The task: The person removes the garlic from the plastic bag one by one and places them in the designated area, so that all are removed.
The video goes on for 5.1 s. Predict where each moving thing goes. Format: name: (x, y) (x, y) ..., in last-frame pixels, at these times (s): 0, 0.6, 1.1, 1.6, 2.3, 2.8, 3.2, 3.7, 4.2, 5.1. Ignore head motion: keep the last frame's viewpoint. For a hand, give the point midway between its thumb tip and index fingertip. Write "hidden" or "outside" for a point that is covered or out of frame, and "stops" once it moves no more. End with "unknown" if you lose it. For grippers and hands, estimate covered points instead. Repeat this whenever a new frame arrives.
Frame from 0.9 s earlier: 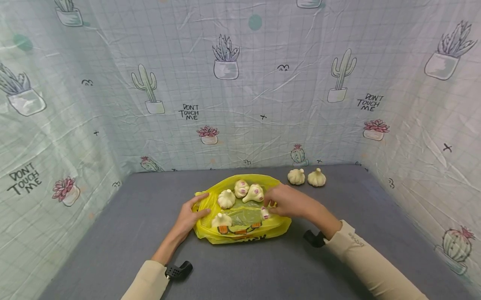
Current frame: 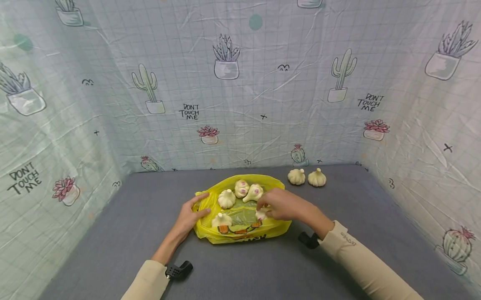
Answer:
white garlic bulb: (262, 214) (261, 214) (261, 212) (263, 211) (265, 206) (269, 201) (270, 198) (272, 196) (275, 192) (283, 186)
right hand: (261, 212) (262, 210) (263, 208) (264, 206) (268, 201) (273, 195) (275, 193) (278, 191) (282, 187) (289, 182)

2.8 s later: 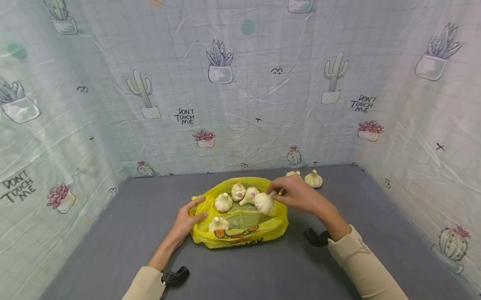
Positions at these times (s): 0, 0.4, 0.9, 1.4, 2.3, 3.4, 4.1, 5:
white garlic bulb: (265, 203) (266, 201) (268, 198) (271, 195) (278, 189) (284, 185) (288, 183) (294, 180)
right hand: (268, 197) (271, 195) (273, 193) (277, 189) (284, 184) (290, 180) (293, 177) (300, 173)

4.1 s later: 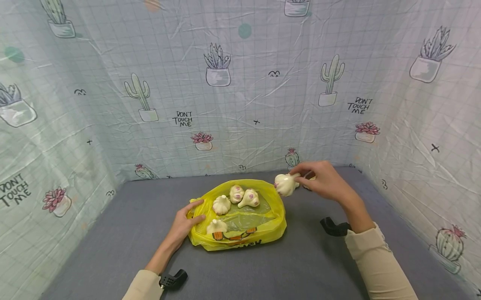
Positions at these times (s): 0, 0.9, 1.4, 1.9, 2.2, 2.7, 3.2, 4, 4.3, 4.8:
white garlic bulb: (286, 184) (292, 181) (294, 179) (298, 177) (300, 176) (302, 175) (306, 174) (309, 172) (311, 172) (313, 171)
right hand: (291, 178) (298, 174) (302, 173) (306, 171) (308, 171) (310, 170) (313, 168) (316, 166) (318, 166) (321, 165)

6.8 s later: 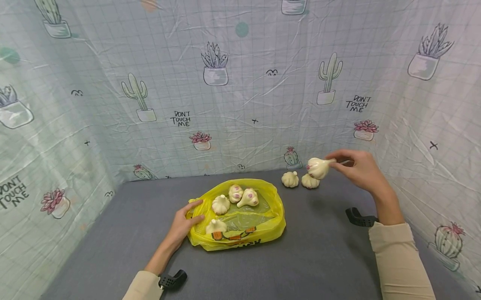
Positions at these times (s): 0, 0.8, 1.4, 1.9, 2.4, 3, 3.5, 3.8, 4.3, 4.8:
white garlic bulb: (319, 168) (320, 167) (322, 167) (321, 167) (322, 167) (323, 166) (323, 166) (325, 165) (328, 164) (330, 165)
right hand: (327, 162) (329, 160) (330, 161) (330, 161) (330, 161) (332, 160) (331, 159) (333, 158) (336, 157) (337, 159)

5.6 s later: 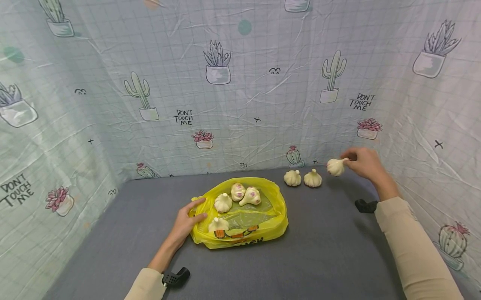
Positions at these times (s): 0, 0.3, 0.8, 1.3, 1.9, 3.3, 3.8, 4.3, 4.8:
white garlic bulb: (336, 167) (336, 169) (335, 174) stops
right hand: (341, 160) (341, 161) (339, 167) stops

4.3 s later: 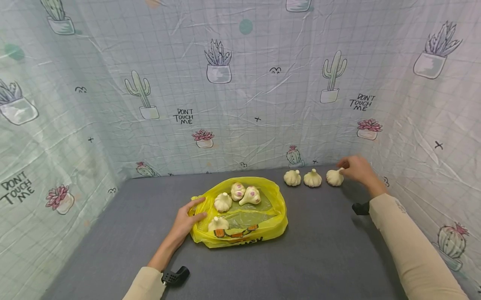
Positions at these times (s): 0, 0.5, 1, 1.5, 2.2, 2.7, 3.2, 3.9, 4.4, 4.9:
right hand: (339, 170) (340, 169) (340, 169) (341, 170) (341, 163) (329, 161) (312, 167) (288, 180) (270, 190) (254, 197)

